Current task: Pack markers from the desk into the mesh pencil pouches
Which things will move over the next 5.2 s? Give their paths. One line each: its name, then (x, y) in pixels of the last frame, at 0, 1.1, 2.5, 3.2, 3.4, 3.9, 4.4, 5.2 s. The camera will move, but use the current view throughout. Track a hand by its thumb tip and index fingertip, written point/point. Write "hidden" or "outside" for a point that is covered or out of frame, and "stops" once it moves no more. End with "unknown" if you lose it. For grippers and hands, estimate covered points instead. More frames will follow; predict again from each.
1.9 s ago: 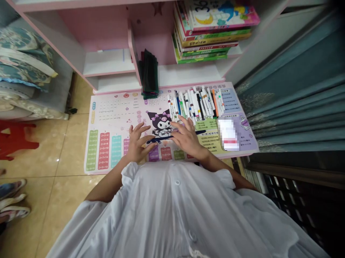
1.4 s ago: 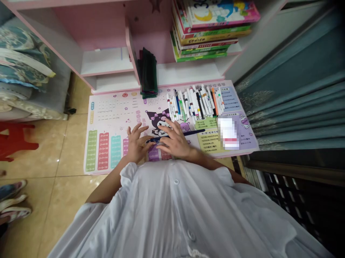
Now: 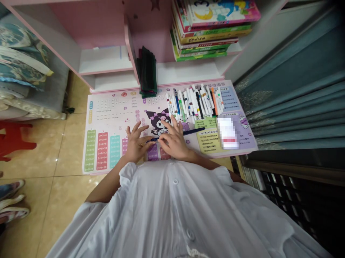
left hand: (154, 142)/(152, 139) (153, 142)/(151, 140) (150, 140)/(149, 139) (149, 140)/(147, 138) (148, 140)/(146, 138) (148, 139)/(146, 138) (147, 139)/(145, 137) (146, 139)/(143, 137)
right hand: (160, 139)/(162, 142) (164, 139)/(165, 142) (173, 137)/(175, 141) (179, 135)/(181, 139) (182, 134)/(183, 139) (184, 134)/(186, 138) (189, 132)/(191, 136) (197, 130)/(199, 134)

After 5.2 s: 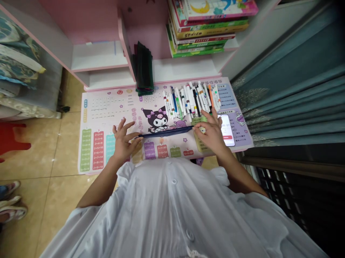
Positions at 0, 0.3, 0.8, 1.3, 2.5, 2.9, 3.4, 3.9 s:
navy mesh pencil pouch: (166, 132) (166, 132) (165, 134) (153, 131) (153, 126) stops
white marker with dark print: hidden hidden hidden (165, 103) (164, 101) (162, 102) (153, 126) hidden
left hand: (142, 137)/(140, 136) (142, 138)/(139, 136) (148, 147)/(143, 145) (148, 131)/(146, 137) (147, 124)/(146, 129) stops
right hand: (194, 128)/(196, 132) (196, 128)/(198, 132) (191, 125)/(192, 128) (170, 115)/(173, 119) (164, 111)/(166, 107) (164, 115)/(166, 117) (155, 132)/(158, 134) (161, 116)/(162, 118)

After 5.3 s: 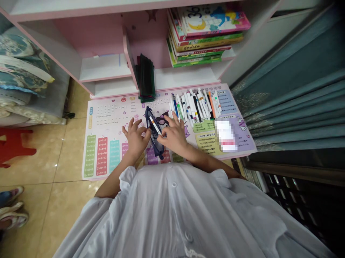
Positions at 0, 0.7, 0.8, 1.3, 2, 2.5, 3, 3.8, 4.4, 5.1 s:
white marker with orange band: (155, 125) (152, 134) (152, 134) (152, 134) (152, 134) hidden hidden hidden hidden hidden
plain white marker: hidden (171, 107) (171, 107) (169, 111) (158, 124) (154, 131) hidden hidden hidden hidden
slim white marker: hidden hidden hidden hidden (172, 108) (172, 108) (172, 108) (169, 109) (153, 130) hidden
right hand: (160, 135)/(163, 139) (165, 120)/(166, 113) (170, 117)/(171, 112) (168, 117)/(170, 117) (162, 132)/(164, 136) (155, 135)/(157, 134) (167, 119)/(168, 120) (171, 119)/(172, 122) (156, 139)/(159, 140) (171, 116)/(172, 116)

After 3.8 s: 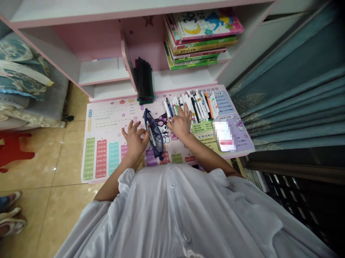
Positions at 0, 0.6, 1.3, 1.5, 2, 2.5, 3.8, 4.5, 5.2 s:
slim white marker: (168, 110) (152, 132) hidden hidden hidden hidden hidden hidden hidden
blue pen: (170, 108) (170, 108) (170, 108) (170, 108) (167, 111) (156, 129) hidden hidden hidden
white marker with turquoise band: hidden hidden hidden hidden hidden (174, 111) (170, 112) (158, 127) (152, 131)
right hand: (170, 121)/(170, 123) (155, 140)/(158, 142) (169, 117)/(171, 117) (170, 116)/(171, 115) (169, 121)/(170, 124) (159, 141)/(161, 144) (174, 122)/(174, 119) (164, 137)/(165, 139) (156, 141)/(158, 140)

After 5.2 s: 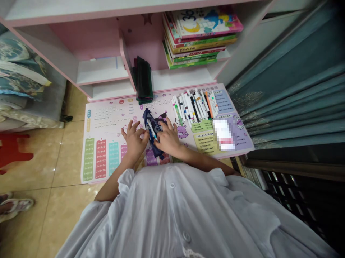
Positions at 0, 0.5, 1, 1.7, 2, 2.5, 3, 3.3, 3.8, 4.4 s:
navy mesh pencil pouch: (153, 133) (154, 133) (155, 134) (155, 134) (154, 134) (154, 133) (155, 134) (154, 136) (146, 140) (155, 134)
light green marker: (177, 112) (177, 112) (175, 112) (164, 119) (153, 128) (153, 131) (154, 132) (154, 132) hidden hidden
left hand: (147, 132)/(146, 135) (146, 132)/(147, 135) (147, 132)/(147, 135) (147, 132)/(147, 135) (146, 132)/(146, 135) (147, 132)/(146, 135) (146, 132)/(146, 133) (144, 134)/(146, 135) (139, 132)/(141, 133) (148, 128)/(147, 127)
right hand: (156, 141)/(157, 140) (174, 119)/(174, 118) (176, 120)/(178, 118) (167, 130)/(169, 133) (157, 140)/(159, 140) (156, 135)/(158, 136) (156, 107)/(148, 105) (152, 113)/(151, 114) (162, 123)/(161, 123) (175, 129)/(174, 130)

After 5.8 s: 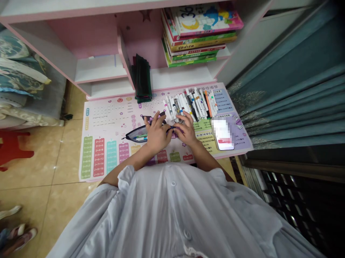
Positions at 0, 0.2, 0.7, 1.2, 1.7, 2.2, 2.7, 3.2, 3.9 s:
left hand: (172, 129)/(170, 130) (170, 129)/(170, 130) (169, 128)/(169, 129) (168, 128)/(168, 130) (167, 129)/(167, 131) (165, 129)/(165, 131) (163, 129)/(163, 132) (161, 130)/(161, 132) (158, 130)/(158, 132)

